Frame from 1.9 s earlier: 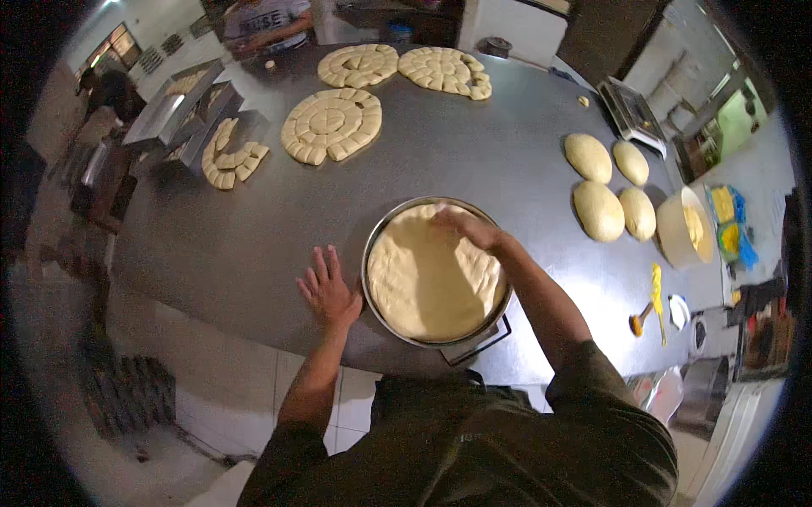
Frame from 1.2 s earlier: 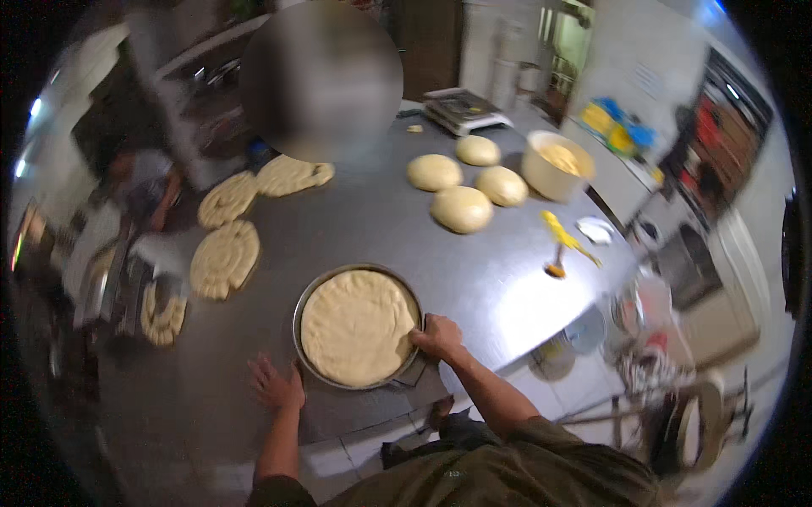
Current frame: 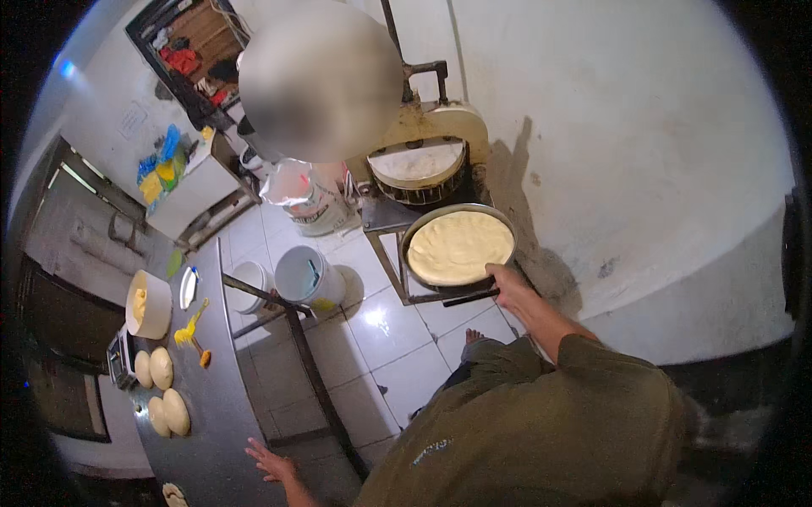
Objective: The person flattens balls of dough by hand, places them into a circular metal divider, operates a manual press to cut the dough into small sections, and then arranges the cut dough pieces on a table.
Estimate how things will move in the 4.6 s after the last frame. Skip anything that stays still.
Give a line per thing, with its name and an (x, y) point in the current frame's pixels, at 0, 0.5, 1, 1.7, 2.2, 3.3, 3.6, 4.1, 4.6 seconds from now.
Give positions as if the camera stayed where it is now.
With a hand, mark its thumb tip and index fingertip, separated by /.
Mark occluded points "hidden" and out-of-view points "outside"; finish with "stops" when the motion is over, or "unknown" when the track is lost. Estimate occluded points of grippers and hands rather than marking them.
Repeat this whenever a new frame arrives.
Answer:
round metal divider pan with handle: (459, 248) (445, 208) (435, 201) (409, 187) stops
flattened dough round: (461, 248) (443, 207) hidden hidden hidden hidden hidden hidden hidden
long dark press lever: (391, 25) (391, 25) (391, 25) (391, 25) outside (407, 58) (405, 64) outside (406, 3)
short white press handle: (379, 77) (379, 77) (379, 77) (384, 89) (393, 97) (333, 58) (333, 58) (396, 75) (397, 91)
left hand: (276, 461)/(248, 439) (286, 440)/(257, 431) (334, 310)/(326, 295) (377, 113)/(369, 105) (382, 121)/(376, 114) (423, 74)/(431, 95) (426, 81)/(425, 96) (425, 49)/(424, 62) (391, 105)/(377, 103)
right hand: (484, 269)/(482, 270) (478, 224)/(477, 227) (481, 206)/(472, 212) outside outside (358, 105)/(400, 151) (352, 89)/(405, 140) outside outside

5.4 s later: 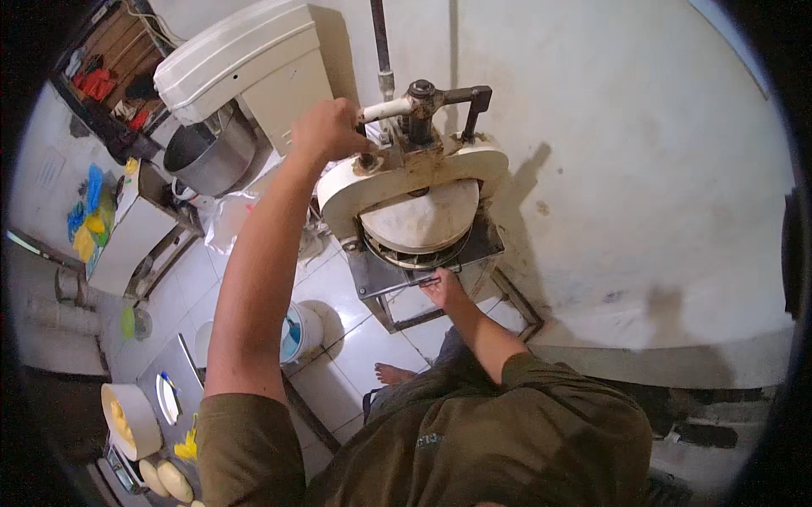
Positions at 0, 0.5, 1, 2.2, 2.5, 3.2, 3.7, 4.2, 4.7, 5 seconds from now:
round metal divider pan with handle: (417, 255) (423, 249) (462, 330) (435, 383) (428, 386) (464, 394) (464, 394) (464, 394) (453, 365) (461, 379)
flattened dough round: hidden (424, 256) (462, 331) (436, 383) (430, 384) (459, 389) (459, 389) (459, 389) (451, 360) (461, 375)
short white press handle: (382, 112) (350, 103) (350, 103) hidden hidden hidden hidden hidden hidden hidden
left hand: (370, 147)/(347, 127) (373, 162)/(339, 109) outside (543, 365)/(535, 401) (571, 382)/(561, 410) outside outside outside outside outside
right hand: (427, 276)/(426, 278) (451, 271)/(448, 261) (530, 338)/(518, 326) (407, 309)/(414, 307) (373, 329)/(382, 328) (510, 486)/(496, 485) outside outside (369, 345)/(356, 317) (418, 333)/(425, 319)

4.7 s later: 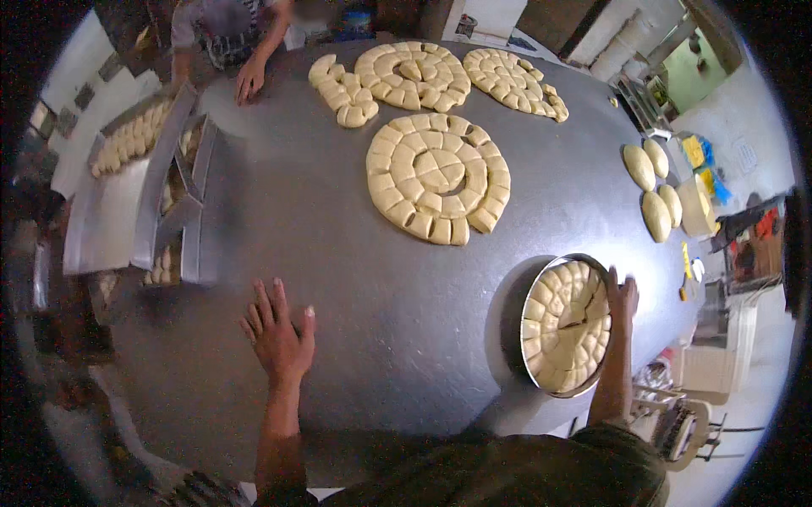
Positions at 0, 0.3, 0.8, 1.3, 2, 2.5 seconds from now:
round metal divider pan with handle: (567, 326) (541, 329) (304, 265) (277, 165) (269, 142) (206, 86)
flattened dough round: (566, 327) (539, 331) (318, 244) (290, 207) (270, 177) (270, 177)
left hand: (308, 309)/(275, 280) (308, 307)/(276, 281) (271, 308)/(241, 299) (285, 312)/(248, 304) (282, 309)/(244, 304) (280, 303)/(244, 298)
right hand: (605, 275)/(617, 277) (594, 312)/(586, 325) (392, 143)/(407, 151) (317, 217)/(319, 201) (304, 141)/(326, 131) (359, 59)/(382, 65)

